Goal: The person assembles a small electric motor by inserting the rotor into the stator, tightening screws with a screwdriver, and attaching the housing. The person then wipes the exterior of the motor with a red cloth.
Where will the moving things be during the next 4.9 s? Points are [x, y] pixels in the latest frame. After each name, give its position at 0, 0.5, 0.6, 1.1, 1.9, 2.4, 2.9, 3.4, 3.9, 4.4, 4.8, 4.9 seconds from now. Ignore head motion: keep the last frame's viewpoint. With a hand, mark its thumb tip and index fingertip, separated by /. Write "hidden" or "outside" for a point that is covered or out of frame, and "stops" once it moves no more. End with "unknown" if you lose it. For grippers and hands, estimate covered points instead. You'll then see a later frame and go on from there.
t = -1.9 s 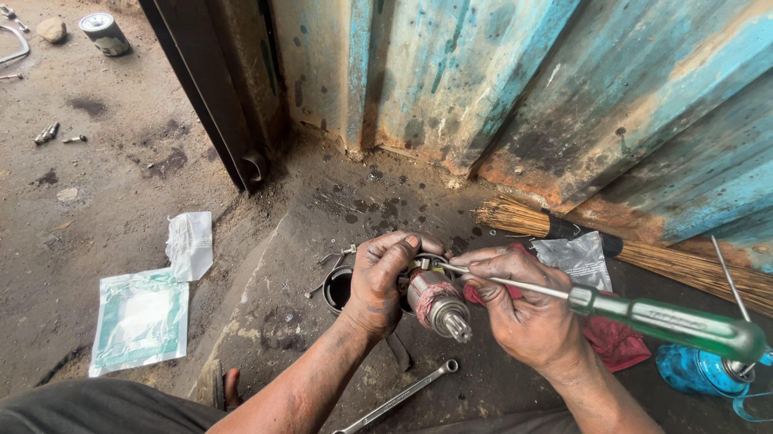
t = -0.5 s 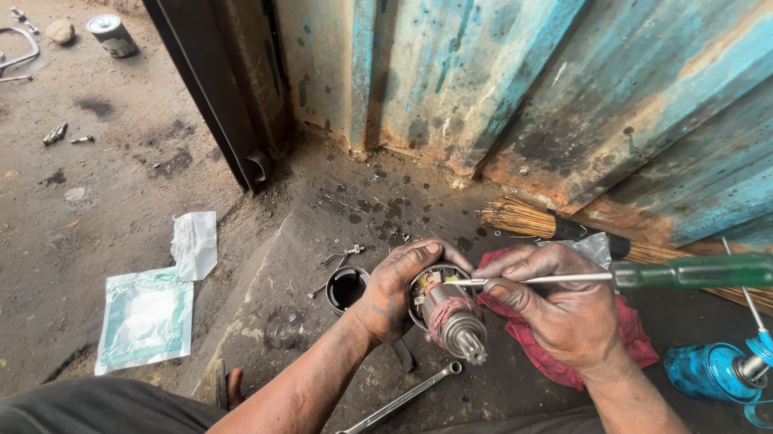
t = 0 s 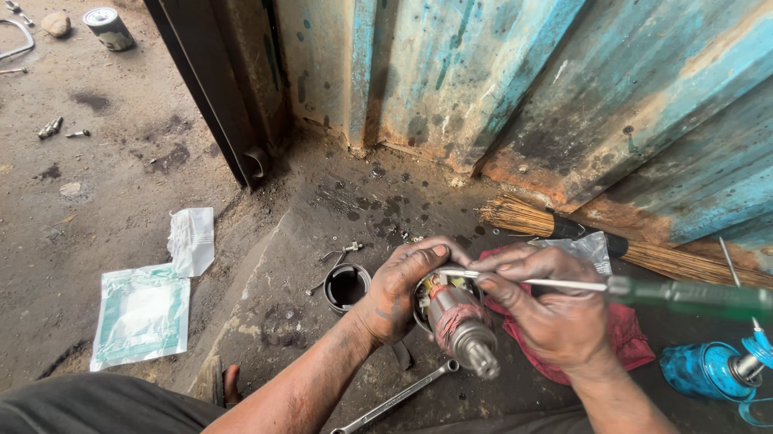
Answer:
green-handled screwdriver: [614, 288] [621, 282] [616, 290] [611, 302] [608, 260] [608, 258] [596, 268] [598, 282] [605, 314] [610, 284] [604, 302] [593, 292]
motor rotor with end cap: [457, 318] [454, 296] [453, 298] [460, 302] [471, 284] [441, 298] [448, 318] [446, 322] [451, 324] [449, 309] [457, 308] [456, 301]
left hand: [438, 251]/[465, 271] [422, 237]/[456, 251] [423, 238]/[455, 251] [426, 239]/[454, 251] [434, 243]/[455, 245] [426, 232]/[455, 260] [425, 226]/[464, 270] [419, 222]/[462, 274] [432, 228]/[464, 271] [405, 215]/[458, 261] [406, 215]/[456, 260] [407, 217]/[451, 258]
right hand: [488, 285]/[507, 277] [506, 278]/[517, 270] [503, 276]/[514, 270] [490, 277]/[502, 274] [494, 261]/[499, 261] [497, 265]/[492, 264] [493, 287]/[492, 280] [490, 295]/[497, 284] [477, 297]/[486, 287] [495, 281]/[502, 277] [482, 281]/[489, 274] [476, 278]/[478, 275]

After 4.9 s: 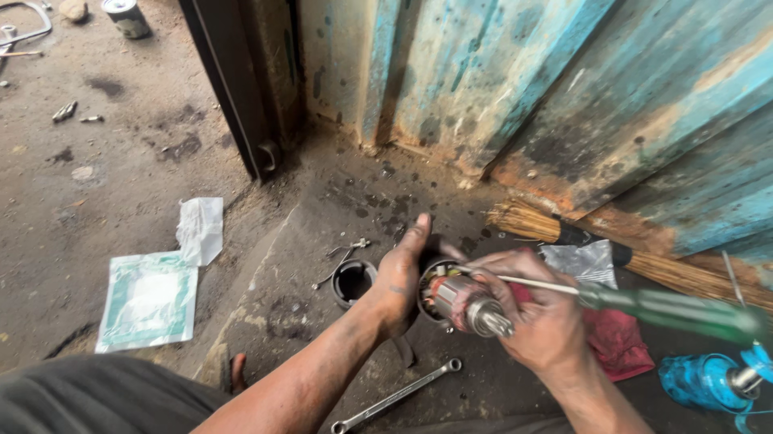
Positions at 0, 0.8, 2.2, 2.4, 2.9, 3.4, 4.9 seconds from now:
green-handled screwdriver: [600, 297] [623, 287] [617, 285] [617, 278] [610, 321] [630, 288] [619, 293]
motor rotor with end cap: [461, 301] [470, 316] [472, 320] [473, 321] [475, 327] [475, 330] [478, 315]
left hand: [416, 216]/[457, 258] [441, 216]/[484, 263] [446, 222]/[478, 267] [450, 220]/[483, 271] [463, 237]/[468, 285] [453, 229]/[487, 282] [446, 226]/[473, 270]
right hand: [482, 279]/[485, 276] [506, 293]/[509, 283] [505, 289]/[508, 282] [505, 286]/[508, 276] [481, 298]/[486, 286] [514, 297]/[521, 290] [505, 287]/[511, 277]

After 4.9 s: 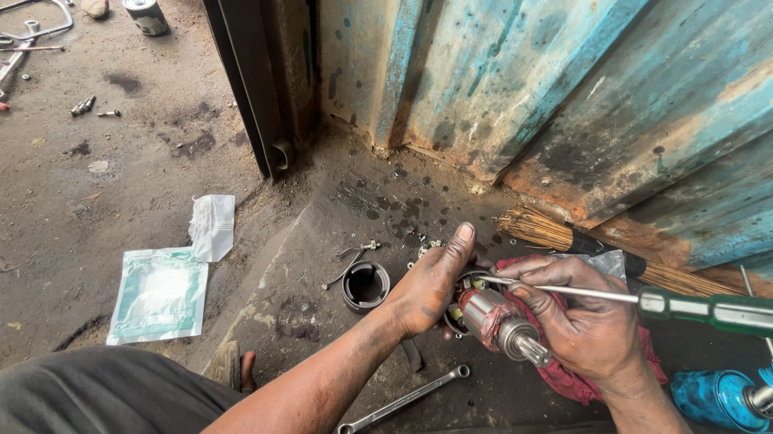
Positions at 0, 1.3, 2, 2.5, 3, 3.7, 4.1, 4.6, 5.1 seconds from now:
green-handled screwdriver: [640, 300] [615, 272] [616, 313] [594, 314] [578, 327] [551, 340] [548, 282] [517, 304] [517, 304]
motor rotor with end cap: [492, 317] [454, 249] [454, 265] [460, 262] [444, 244] [455, 238] [443, 176] [477, 253] [476, 255]
left hand: [463, 226]/[487, 271] [393, 202]/[456, 234] [410, 198]/[474, 256] [406, 201]/[464, 244] [386, 189]/[456, 220] [392, 200]/[448, 218] [432, 202]/[427, 163] [476, 294]/[477, 221] [464, 281]/[467, 226]
right hand: [521, 290]/[528, 281] [508, 291]/[517, 279] [508, 286]/[520, 279] [500, 281]/[494, 266] [470, 297]/[472, 283] [459, 287]/[464, 281] [532, 333]/[538, 333] [512, 246]/[509, 250] [478, 289]/[486, 247]

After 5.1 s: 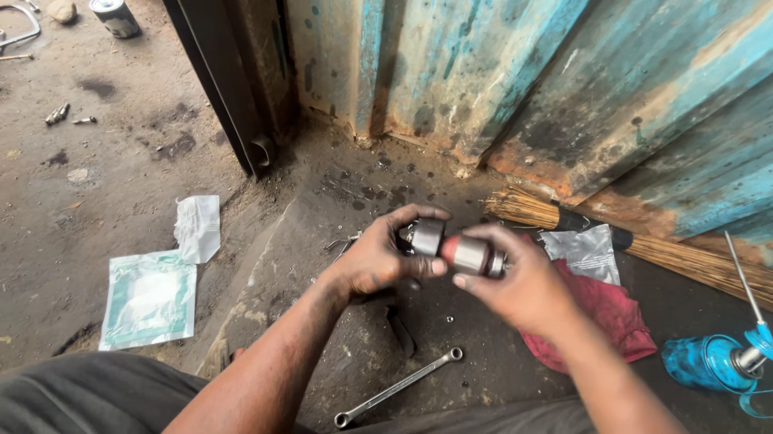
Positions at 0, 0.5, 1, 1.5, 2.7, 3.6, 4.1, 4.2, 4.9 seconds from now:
motor rotor with end cap: [455, 248] [443, 220] [361, 166] [402, 211] [416, 232] [462, 228] [461, 232] [460, 231] [472, 290]
black cylindrical motor housing: [372, 294] [372, 294] [383, 270] [530, 220] [460, 219] [492, 214] [489, 221] [488, 220] [481, 264]
left hand: [443, 275]/[445, 220] [410, 210]/[425, 195] [393, 193]/[356, 127] [423, 210]/[412, 197] [427, 262]/[423, 227] [487, 268]/[446, 194] [481, 253]/[455, 208] [482, 259]/[451, 209] [454, 233]/[444, 229]
right hand: [459, 281]/[466, 239] [480, 256]/[523, 170] [373, 281]/[389, 231] [561, 213]/[540, 199] [454, 225]/[496, 169] [513, 202]/[543, 184] [495, 221]/[495, 189] [495, 219]/[494, 195] [524, 217]/[485, 196]

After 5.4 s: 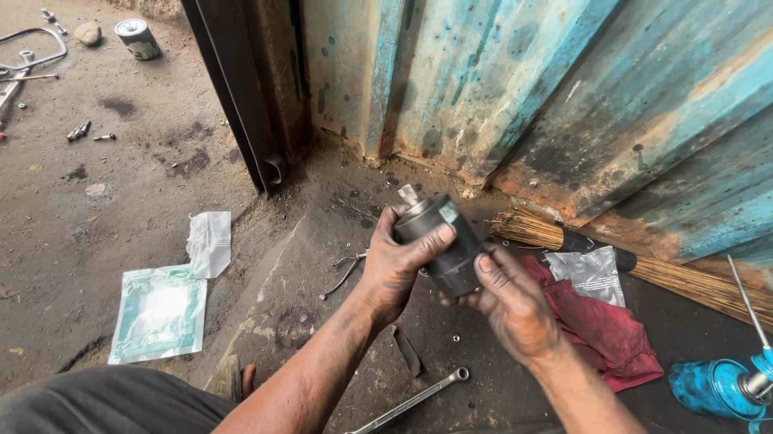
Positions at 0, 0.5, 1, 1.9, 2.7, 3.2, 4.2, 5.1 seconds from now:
motor rotor with end cap: [451, 264] [447, 273] [441, 271] [440, 273] [439, 274] [410, 256] [435, 284] [418, 273]
black cylindrical motor housing: [437, 240] [435, 250] [431, 249] [431, 250] [430, 251] [400, 234] [429, 260] [412, 248]
red cloth: [585, 327] [585, 327] [585, 327] [585, 327] [585, 327] [559, 320] [504, 303] [508, 284]
left hand: [447, 238]/[421, 212] [441, 240]/[443, 212] [430, 235]/[455, 225] [431, 236]/[455, 242] [431, 238]/[456, 244] [392, 207]/[410, 213] [436, 240]/[441, 230] [417, 226]/[431, 223]
right hand: [484, 260]/[455, 252] [427, 306]/[435, 296] [418, 297]/[428, 287] [416, 297]/[420, 298] [418, 298]/[418, 294] [547, 301]/[561, 289] [501, 282]/[514, 275] [541, 231]/[546, 225]

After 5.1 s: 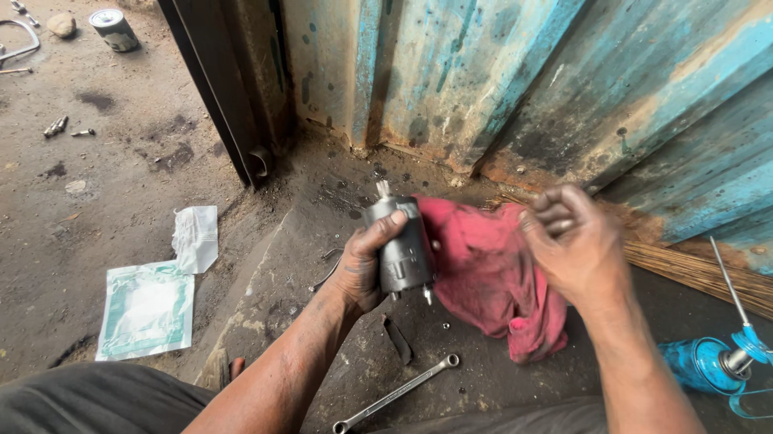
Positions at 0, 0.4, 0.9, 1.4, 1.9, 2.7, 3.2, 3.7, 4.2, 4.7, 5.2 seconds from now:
motor rotor with end cap: [405, 264] [440, 313] [409, 274] [419, 274] [414, 224] [407, 234] [416, 257] [427, 261] [422, 256] [499, 280] [526, 288]
black cylindrical motor housing: [399, 240] [445, 290] [408, 248] [417, 247] [416, 241] [414, 234] [422, 256] [428, 256] [413, 230] [497, 251] [530, 262]
red cloth: [493, 272] [521, 287] [489, 296] [583, 308] [450, 256] [436, 290] [436, 300] [447, 293] [551, 273] [472, 318] [494, 319]
left hand: [402, 218]/[417, 214] [453, 288]/[478, 248] [402, 223]/[437, 217] [419, 221]/[452, 216] [411, 208]/[417, 203] [395, 209]/[401, 205] [399, 222]/[430, 222] [397, 220]/[454, 228] [349, 186]/[419, 185] [410, 198]/[422, 186] [436, 285]/[437, 273]
right hand: [526, 219]/[531, 214] [510, 216]/[522, 217] [525, 224]/[500, 237] [525, 240]/[508, 226] [421, 243]/[414, 247] [363, 357]/[398, 286] [464, 255]/[429, 245] [522, 217]/[481, 200] [615, 242]/[566, 203] [514, 260]/[498, 224] [573, 253]/[538, 228]

